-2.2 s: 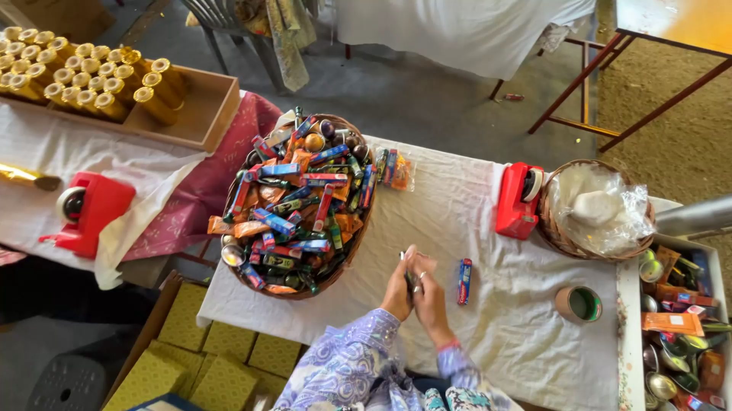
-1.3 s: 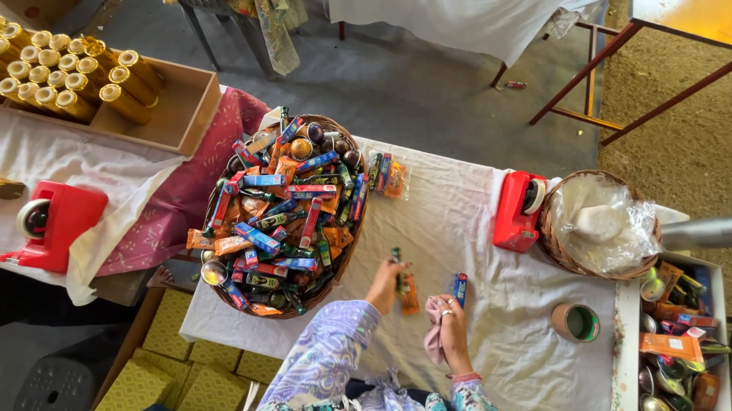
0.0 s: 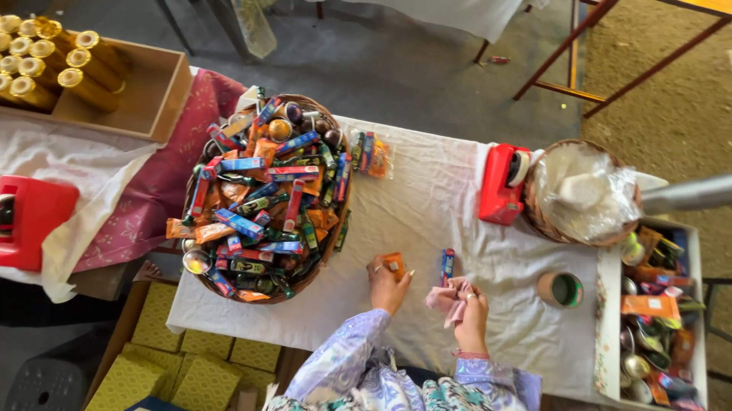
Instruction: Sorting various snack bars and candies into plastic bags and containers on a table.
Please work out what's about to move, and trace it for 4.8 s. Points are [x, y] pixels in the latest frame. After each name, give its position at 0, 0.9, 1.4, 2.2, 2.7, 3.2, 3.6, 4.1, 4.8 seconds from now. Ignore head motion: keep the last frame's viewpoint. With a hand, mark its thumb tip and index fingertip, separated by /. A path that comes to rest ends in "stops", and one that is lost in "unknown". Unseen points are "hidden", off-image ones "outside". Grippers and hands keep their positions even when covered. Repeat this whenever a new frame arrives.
pink cloth: [446, 301] [373, 286] [388, 309] [435, 288] [396, 293] [400, 315] [407, 300] [387, 312] [391, 282]
orange packet: [393, 267] [386, 273] [381, 277] [400, 288] [375, 263] [395, 280] [372, 276] [382, 286] hidden
left hand: [410, 273]/[383, 254] [335, 279]/[373, 268] [378, 275]/[387, 271] [400, 296]/[401, 287] [385, 266]/[376, 261] [399, 275]/[390, 266] [366, 270]/[369, 255] [376, 270]/[391, 270] [370, 262]/[393, 264]
right hand: [461, 287]/[463, 282] [378, 320]/[369, 293] [399, 321]/[389, 307] [459, 261]/[448, 269] [397, 307]/[394, 289] [410, 293]/[409, 285] [419, 305]/[417, 295] [391, 323]/[385, 300] [396, 309]/[388, 280]

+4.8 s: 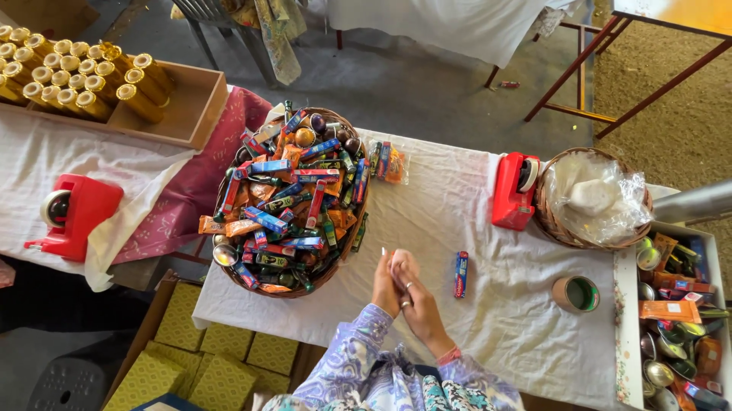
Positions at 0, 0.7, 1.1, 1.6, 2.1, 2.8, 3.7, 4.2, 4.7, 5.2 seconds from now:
pink cloth: [404, 266] [413, 271] [421, 258] [433, 271] [426, 302] [432, 270] [420, 293] [403, 285] [417, 252] [412, 263]
orange packet: hidden hidden [411, 274] [406, 268] [381, 246] [374, 244] stops
small blue and red box: [460, 274] [460, 274] [460, 274] [460, 274] [460, 274] [399, 272] [388, 265] [389, 255] [410, 256] [393, 259]
left hand: [384, 250]/[405, 254] [410, 265]/[415, 279] [398, 261]/[414, 262] [396, 255]/[397, 253] [400, 246]/[385, 248] [396, 260]/[406, 257] [380, 256]/[389, 250] [389, 254]/[396, 247] [409, 270]/[413, 257] [388, 260]/[398, 254]
right hand: [408, 292]/[401, 265] [414, 269]/[413, 260] [420, 268]/[418, 252] [438, 273]/[433, 260] [445, 287]/[436, 282] [443, 263]/[440, 263] [424, 296]/[413, 276] [405, 292]/[399, 263] [416, 256]/[419, 230] [422, 282]/[413, 253]

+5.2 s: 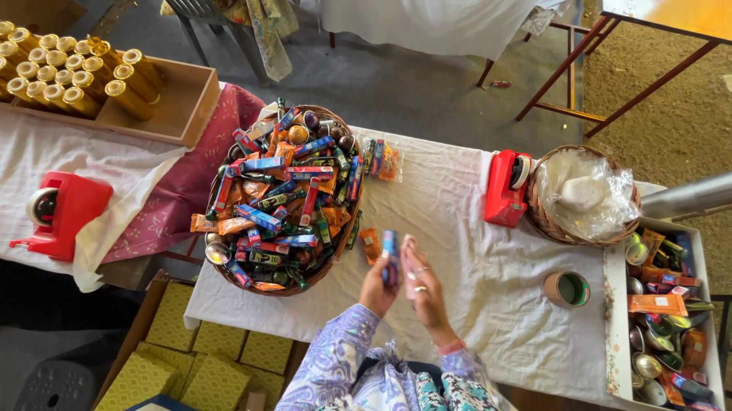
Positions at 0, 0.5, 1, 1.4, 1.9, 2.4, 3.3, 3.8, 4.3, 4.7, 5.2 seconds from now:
pink cloth: [408, 260] [389, 280] [404, 252] [407, 269] [410, 253] [420, 303] [441, 256] [444, 250] stops
small blue and red box: [390, 257] [374, 254] [397, 257] [396, 273] [399, 270] [386, 237] [392, 252] stops
left hand: [385, 257]/[394, 251] [372, 254]/[378, 246] [390, 261]/[406, 255] [390, 267]/[402, 265] [394, 264]/[405, 262] [396, 237]/[382, 238] [394, 271]/[370, 237] [380, 303]/[352, 273] [381, 316]/[353, 282] [380, 314]/[354, 292] [383, 318]/[358, 296]
right hand: [419, 279]/[410, 251] [402, 297]/[386, 274] [402, 261]/[406, 233] [411, 276]/[401, 259] [420, 270]/[421, 247] [418, 288]/[413, 282] [435, 284]/[454, 259] [448, 351]/[465, 336] [549, 270]/[550, 265] [613, 202]/[628, 206] [613, 208]/[616, 209]

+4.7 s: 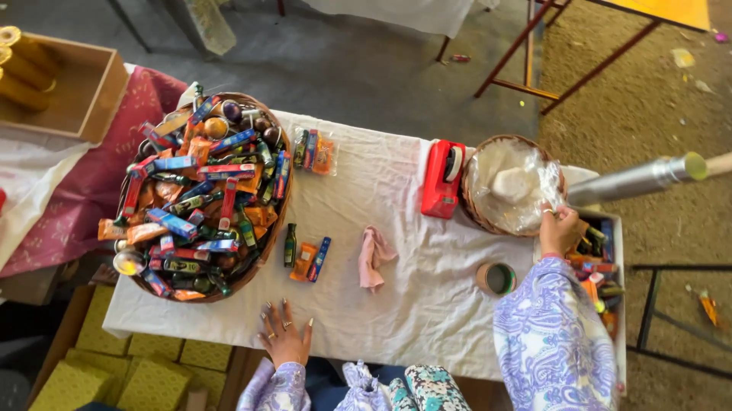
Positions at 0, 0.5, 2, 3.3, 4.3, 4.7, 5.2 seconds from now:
clear plastic bag: [551, 190] [552, 194] [439, 244] [337, 283] [319, 258] [340, 259] [340, 273]
left hand: [312, 323]/[284, 302] [315, 327]/[289, 306] [353, 293]/[336, 270] [309, 260]/[307, 260] [310, 273]/[321, 260] [270, 270]/[302, 255] [295, 266]/[311, 257]
right hand: [544, 205]/[559, 209] [544, 211]/[547, 212] [469, 237]/[470, 239] [360, 264]/[356, 264] [353, 273]/[353, 278] [360, 272]/[356, 277] [371, 269]/[369, 263]

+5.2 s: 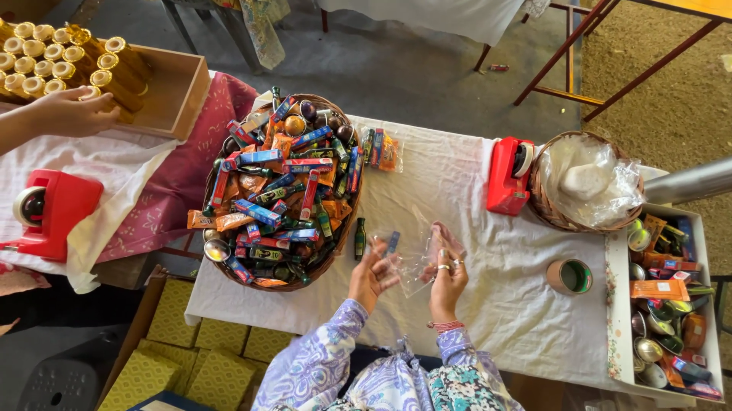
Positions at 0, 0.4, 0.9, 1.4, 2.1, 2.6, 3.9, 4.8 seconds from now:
small dark green bottle: [360, 239] [360, 239] [360, 239] [355, 240] [423, 227] [428, 240] [380, 305] [326, 259]
clear plastic bag: [412, 258] [418, 249] [350, 275] [346, 284] [382, 262] [400, 271] [403, 307] [354, 260]
left hand: [368, 250]/[381, 243] [388, 266]/[393, 263] [351, 269]/[360, 263] [328, 272]/[332, 264] [357, 261]/[366, 257] [384, 266]/[392, 264] [391, 281]/[401, 280] [340, 261]/[342, 249]
right hand: [443, 253]/[439, 248] [406, 275]/[408, 270] [389, 302]/[385, 302] [360, 246]/[367, 224] [425, 226]/[448, 207] [434, 245]/[442, 218] [397, 266]/[390, 259] [429, 248]/[427, 250]

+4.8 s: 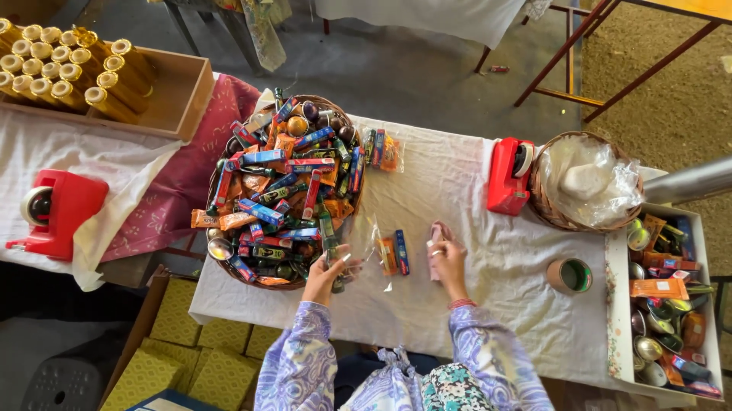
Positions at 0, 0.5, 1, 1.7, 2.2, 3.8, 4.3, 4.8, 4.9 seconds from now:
small dark green bottle: [332, 257] [350, 268] [377, 276] [380, 272] [389, 275] [380, 279] [377, 272] [375, 272] [373, 258]
small blue and red box: [401, 252] [422, 242] [451, 235] [449, 227] [438, 222] [395, 278] [395, 270] [396, 273] [394, 259]
clear plastic bag: [359, 258] [373, 261] [400, 271] [402, 267] [412, 277] [401, 271] [399, 265] [398, 265] [394, 250]
left hand: [345, 258]/[347, 247] [363, 262]/[367, 256] [392, 272]/[395, 267] [392, 270]/[397, 265] [403, 277]/[408, 266] [394, 272]/[394, 266] [393, 265]/[393, 262] [390, 262]/[389, 258] [385, 253]/[385, 249]
right hand: [434, 247]/[432, 249] [420, 258]/[421, 252] [438, 252]/[473, 218] [446, 237]/[457, 224] [428, 233]/[433, 218] [420, 252]/[413, 239] unknown

